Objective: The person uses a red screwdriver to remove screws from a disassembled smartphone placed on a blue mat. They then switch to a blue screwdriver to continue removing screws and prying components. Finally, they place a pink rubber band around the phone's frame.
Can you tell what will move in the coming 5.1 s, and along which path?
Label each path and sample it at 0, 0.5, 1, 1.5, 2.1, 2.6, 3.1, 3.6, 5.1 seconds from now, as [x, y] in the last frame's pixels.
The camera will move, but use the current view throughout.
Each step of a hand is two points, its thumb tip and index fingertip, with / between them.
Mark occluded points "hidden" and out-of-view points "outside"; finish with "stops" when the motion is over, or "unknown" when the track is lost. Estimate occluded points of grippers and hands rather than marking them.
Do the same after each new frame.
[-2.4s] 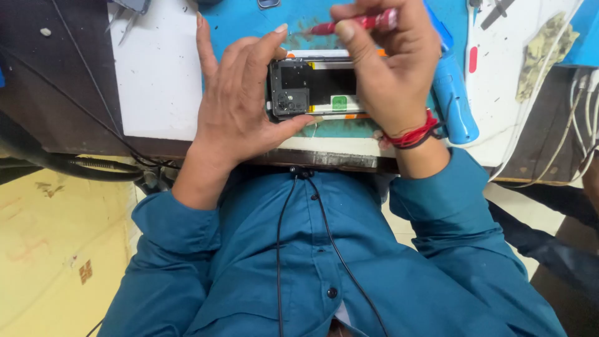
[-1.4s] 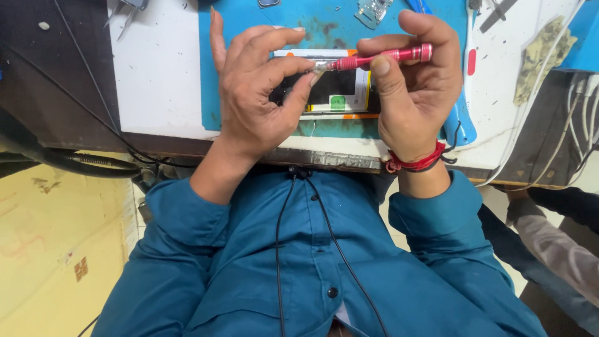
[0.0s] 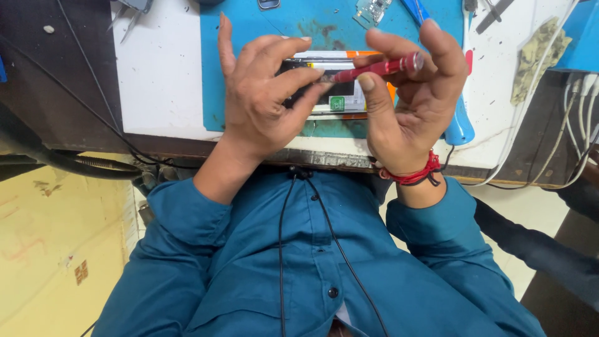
red screwdriver: [373, 69] [441, 73] [438, 73] [434, 74] [433, 71] [436, 67] [461, 55] [442, 66] [429, 68]
left hand: [327, 87]/[320, 75] [337, 124]/[323, 39] [338, 125]/[323, 42] [339, 123]/[325, 42] [337, 120]/[324, 45] [340, 121]/[325, 46] [340, 122]/[327, 42] [337, 124]/[323, 45] [340, 123]/[327, 41]
right hand: [364, 79]/[424, 38] [434, 78]/[481, 60] [430, 78]/[472, 53] [409, 65]/[440, 59] [422, 76]/[448, 68] [422, 70]/[458, 69] [439, 60]/[454, 51] [435, 67]/[483, 48] [409, 73]/[434, 61]

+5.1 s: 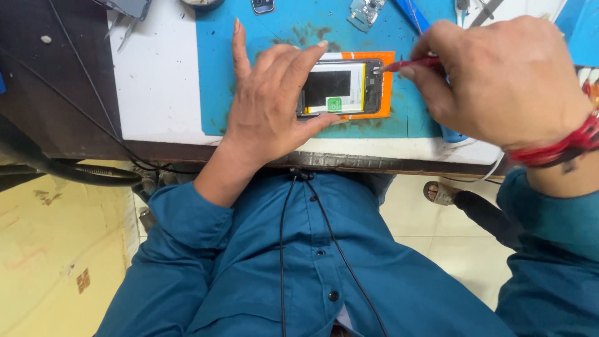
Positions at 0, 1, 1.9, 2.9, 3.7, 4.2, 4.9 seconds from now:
red screwdriver: [423, 64] [435, 35] [362, 2] [368, 68] [403, 68] [394, 79] [390, 77]
disassembled smartphone: [325, 88] [323, 89] [305, 83] stops
left hand: [339, 123]/[322, 42] [340, 130]/[323, 43] [317, 79]/[300, 42] [311, 76]/[311, 68] [341, 114]/[325, 89] stops
right hand: [403, 69]/[427, 57] [420, 36]/[434, 29] [363, 9]/outside [374, 74]/[397, 38] [403, 73]/[429, 42] [396, 86]/[418, 56] [382, 77]/[404, 61]

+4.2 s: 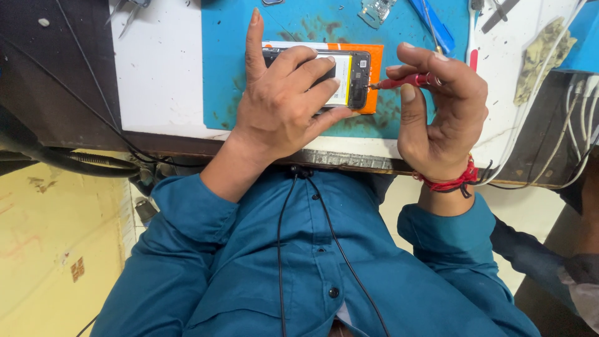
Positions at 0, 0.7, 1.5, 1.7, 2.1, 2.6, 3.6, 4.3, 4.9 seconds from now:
red screwdriver: [404, 81] [400, 79] [412, 93] [408, 97] [405, 99] [394, 101] [384, 110] [375, 108] [374, 105]
left hand: [344, 112]/[330, 88] [343, 112]/[330, 89] [354, 108]/[352, 99] [350, 107]/[349, 98] [346, 105]/[345, 97] [347, 105]/[347, 95] [350, 115]/[347, 89] stops
right hand: [404, 88]/[432, 60] [391, 78]/[417, 64] [406, 94]/[453, 75] [401, 100]/[447, 81] [398, 103]/[444, 83] [390, 111]/[425, 87] [375, 116]/[389, 100] [370, 128]/[398, 113] [376, 130]/[387, 108]

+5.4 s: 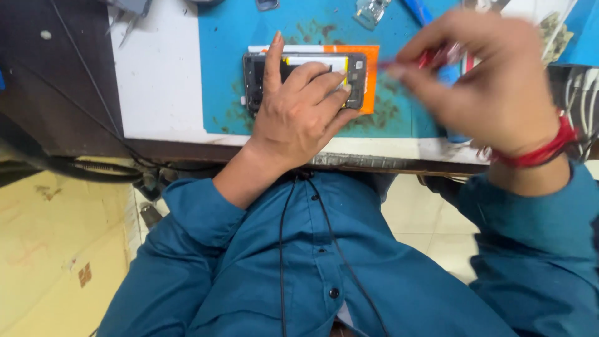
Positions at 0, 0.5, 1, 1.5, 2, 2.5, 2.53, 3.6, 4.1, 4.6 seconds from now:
red screwdriver: [426, 60] [398, 1] [396, 2] [383, 3] [416, 55] [419, 70] [419, 70] [417, 85] [401, 98] [389, 109]
left hand: [349, 114]/[343, 95] [365, 116]/[347, 41] [370, 122]/[334, 8] [373, 124]/outside [348, 71]/[342, 55] [343, 78]/[342, 71] [344, 78]/[342, 72] [360, 115]/[351, 79] [348, 115]/[345, 93] [349, 116]/[343, 94]
right hand: [396, 70]/[408, 58] [381, 2]/outside [382, 1]/outside outside [415, 60]/[464, 22] [411, 74]/[457, 43] [411, 74]/[456, 44] [409, 93]/[452, 59] [398, 103]/[421, 74] [379, 110]/[395, 94]

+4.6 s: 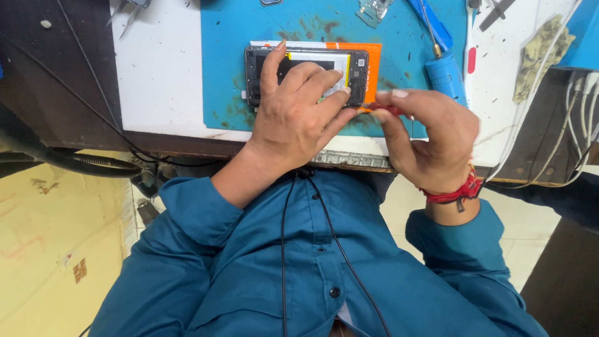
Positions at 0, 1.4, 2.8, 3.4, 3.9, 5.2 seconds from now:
red screwdriver: [388, 109] [380, 109] [404, 66] [401, 79] [382, 94] [392, 36]
left hand: [348, 115]/[342, 93] [351, 114]/[344, 95] [341, 96]/[338, 85] [339, 99]/[336, 91] [339, 101]/[334, 91] [360, 112]/[329, 39]
right hand: [379, 109]/[396, 94] [386, 117]/[421, 123] [409, 57]/[442, 28] [397, 77]/[442, 43] [379, 103]/[412, 66] [386, 40]/[395, 20]

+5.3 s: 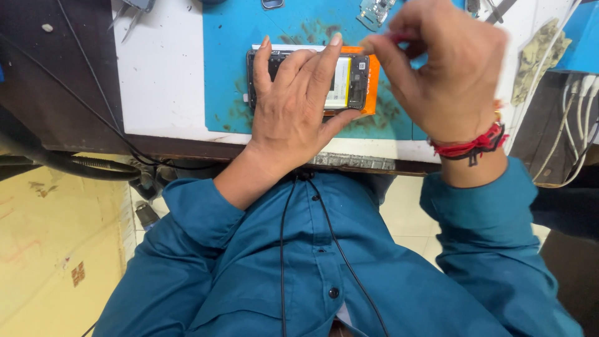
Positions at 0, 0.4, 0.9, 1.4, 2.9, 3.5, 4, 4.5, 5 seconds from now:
red screwdriver: [395, 38] [376, 50] [391, 40] [388, 37] [476, 29] stops
disassembled smartphone: [308, 81] [305, 79] [306, 81] [308, 79] [310, 87] [339, 75] stops
orange and white flat box: [315, 80] [315, 80] [315, 80] [315, 80] [319, 83] [349, 68] stops
thick blue electric screwdriver: [458, 128] [458, 128] [458, 128] [458, 128] [458, 128] [435, 111] [427, 107] [410, 105] [405, 106]
left hand: [361, 112]/[329, 41] [358, 111]/[331, 36] [359, 114]/[334, 38] [357, 113]/[334, 39] [317, 121]/[293, 39] [351, 110]/[316, 41] [329, 116]/[294, 51] stops
right hand: [375, 40]/[395, 27] [392, 46]/[418, 41] [387, 37]/[417, 30] [380, 38]/[406, 32] [436, 100]/[467, 79] [418, 124]/[439, 101] [408, 116]/[433, 103] [400, 119]/[426, 99] [397, 122]/[423, 102]

